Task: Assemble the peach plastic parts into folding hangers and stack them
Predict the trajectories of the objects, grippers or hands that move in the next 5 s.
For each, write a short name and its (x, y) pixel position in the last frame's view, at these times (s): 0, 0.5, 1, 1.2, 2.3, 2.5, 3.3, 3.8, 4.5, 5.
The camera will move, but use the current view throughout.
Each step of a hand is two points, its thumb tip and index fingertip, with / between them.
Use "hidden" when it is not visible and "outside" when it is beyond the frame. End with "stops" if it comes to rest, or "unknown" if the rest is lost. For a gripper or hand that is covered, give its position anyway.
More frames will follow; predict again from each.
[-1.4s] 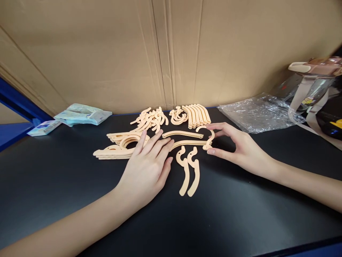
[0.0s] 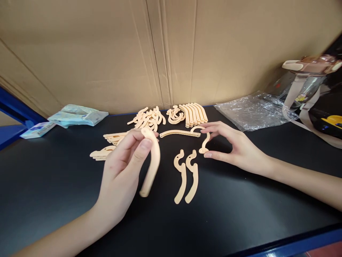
peach plastic hanger hook: (207, 137) (205, 138) (204, 141) (202, 146) (200, 150) (200, 150) (202, 150) (205, 148) (199, 147) (204, 147)
long curved peach hanger arm: (154, 161) (168, 164) (174, 170) (175, 170) (178, 171) (178, 171) (176, 171) (174, 172) (174, 179) (173, 174)
left hand: (148, 138)/(157, 141) (175, 159)/(174, 166) (185, 170)/(176, 177) (187, 173)/(174, 181) (189, 175)/(182, 184) (190, 176)/(182, 184) (192, 178)/(183, 183) (188, 172)/(178, 179) (190, 179)/(190, 179) (184, 170)/(187, 168)
right hand: (204, 155)/(201, 136) (203, 159)/(197, 149) (204, 161)/(196, 154) (202, 167)/(198, 163) (203, 171)/(201, 166) (203, 171)/(201, 167) (202, 177)/(199, 173) (199, 174)/(200, 167) (197, 187)/(200, 174) (199, 155)/(213, 169)

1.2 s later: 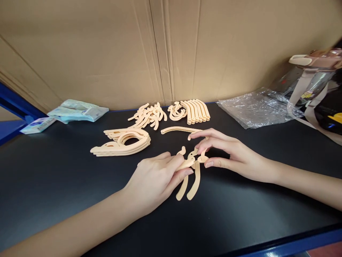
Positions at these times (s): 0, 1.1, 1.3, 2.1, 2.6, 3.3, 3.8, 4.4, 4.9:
peach plastic hanger hook: (203, 143) (200, 148) (200, 148) (202, 149) (205, 146) (198, 146) (204, 144) (211, 137) (212, 138)
long curved peach hanger arm: (175, 167) (177, 169) (177, 169) (175, 169) (174, 169) (173, 177) (171, 171) (171, 166) (174, 162)
left hand: (189, 170)/(176, 177) (191, 172)/(183, 181) (191, 173)/(184, 181) (194, 175)/(184, 179) (189, 169)/(180, 176) (192, 175)/(191, 175) (186, 166)/(189, 165) (187, 166)/(182, 170) (187, 165)/(187, 167)
right hand: (204, 164)/(200, 160) (205, 167)/(203, 163) (205, 168)/(203, 164) (204, 174)/(201, 170) (201, 171)/(202, 164) (199, 183)/(202, 171) (201, 152)/(216, 166) (205, 145)/(203, 145) (208, 143)/(200, 131)

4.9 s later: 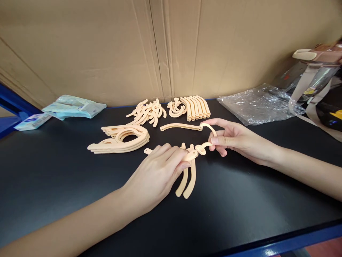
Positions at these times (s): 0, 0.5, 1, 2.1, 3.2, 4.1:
peach plastic hanger hook: (213, 134) (213, 137) (212, 140) (212, 138) (212, 142) (191, 130)
long curved peach hanger arm: (173, 159) (175, 159) (173, 161) (177, 160) (172, 164) (159, 174)
left hand: (187, 162)/(186, 164) (188, 164)/(190, 164) (190, 167)/(187, 173) (190, 164)/(187, 173) (190, 169)/(190, 167) (179, 165)/(184, 156)
right hand: (208, 140)/(201, 127) (209, 141)/(198, 126) (209, 145)/(195, 129) (208, 143)/(196, 127) (206, 146)/(197, 133) (206, 141)/(197, 132)

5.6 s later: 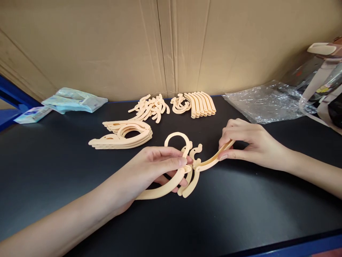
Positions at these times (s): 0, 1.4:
peach plastic hanger hook: (186, 143) (197, 150)
long curved peach hanger arm: (160, 191) (155, 195)
long curved peach hanger arm: (216, 158) (215, 170)
left hand: (192, 157)/(196, 167) (199, 169)/(193, 183)
right hand: (218, 158)/(222, 155) (217, 167)/(224, 165)

